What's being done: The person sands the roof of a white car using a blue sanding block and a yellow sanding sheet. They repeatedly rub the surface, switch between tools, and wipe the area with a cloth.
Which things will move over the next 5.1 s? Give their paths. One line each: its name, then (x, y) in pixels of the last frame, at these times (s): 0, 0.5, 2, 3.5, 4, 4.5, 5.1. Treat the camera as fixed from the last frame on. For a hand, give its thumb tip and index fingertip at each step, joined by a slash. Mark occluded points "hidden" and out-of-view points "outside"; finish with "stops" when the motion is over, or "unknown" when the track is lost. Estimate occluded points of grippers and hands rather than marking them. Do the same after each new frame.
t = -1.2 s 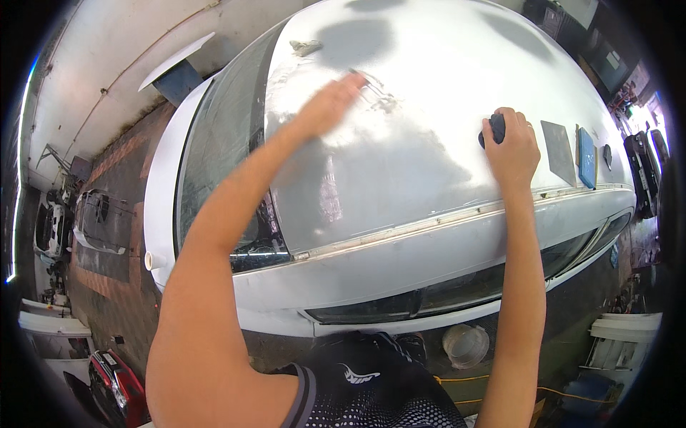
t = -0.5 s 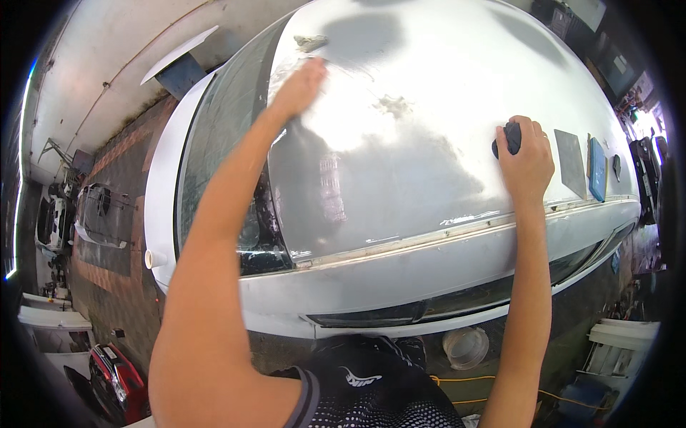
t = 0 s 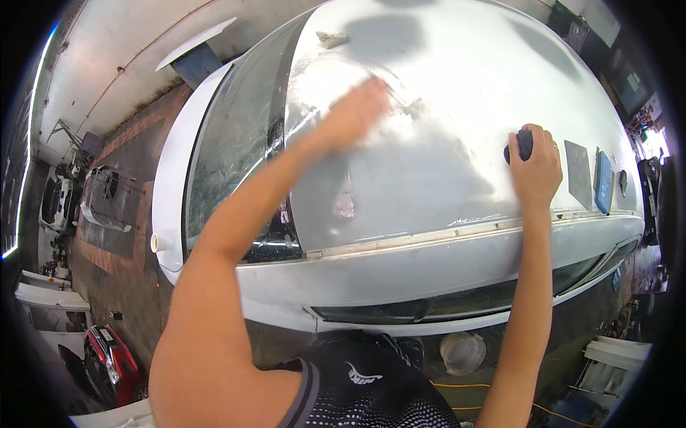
gray sandpaper sheet: (372, 86) (318, 90) (349, 191) (517, 174) (490, 175) (346, 209) (328, 208)
dark blue sanding block: (521, 146) (519, 138) (504, 126) (562, 168) (556, 163) (566, 174) (570, 175)
left hand: (367, 99)/(370, 84) (343, 111)/(339, 90) (358, 231)/(373, 194) (523, 231)/(535, 192) (507, 227)/(516, 187) (363, 255)/(377, 213) (349, 257)/(348, 205)
right hand: (516, 133)/(526, 127) (511, 131)/(522, 125) (500, 122)/(512, 118) (559, 165)/(570, 158) (552, 162)/(567, 152) (560, 162)/(571, 154) (564, 163)/(575, 156)

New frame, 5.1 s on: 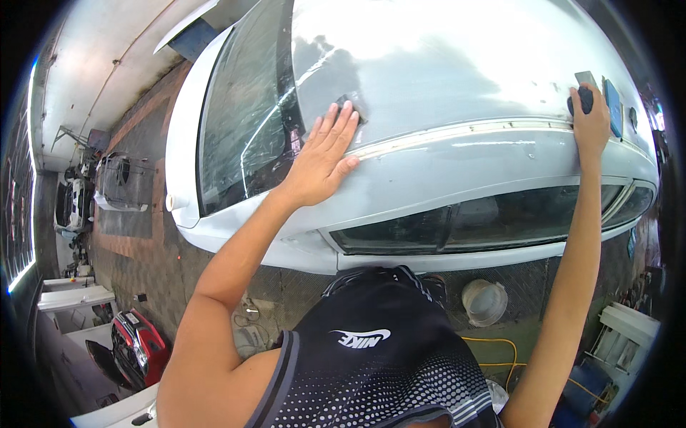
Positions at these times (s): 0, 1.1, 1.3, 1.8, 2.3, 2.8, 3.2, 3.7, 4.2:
gray sandpaper sheet: (345, 113) (370, 114) (346, 102) (345, 80) (452, 57) (465, 46) (344, 55) (355, 49) (366, 23)
dark blue sanding block: (582, 101) (587, 101) (587, 102) (584, 101) (584, 105) (585, 107) (581, 100) (581, 89) (589, 77)
left hand: (369, 161)/(365, 112) (376, 100)/(354, 59) (357, 96)/(331, 61) (350, 110)/(348, 74) (458, 95)/(462, 59) (470, 83)/(457, 44) (358, 87)/(347, 67) (342, 80)/(328, 71) (311, 301)/(310, 299)
right hand: (575, 88)/(585, 84) (578, 88)/(589, 84) (577, 88)/(588, 84) (576, 87)/(587, 85) (575, 91)/(585, 86) (574, 90)/(585, 86) (575, 89)/(584, 84) (570, 78)/(581, 72) (575, 70)/(588, 65)

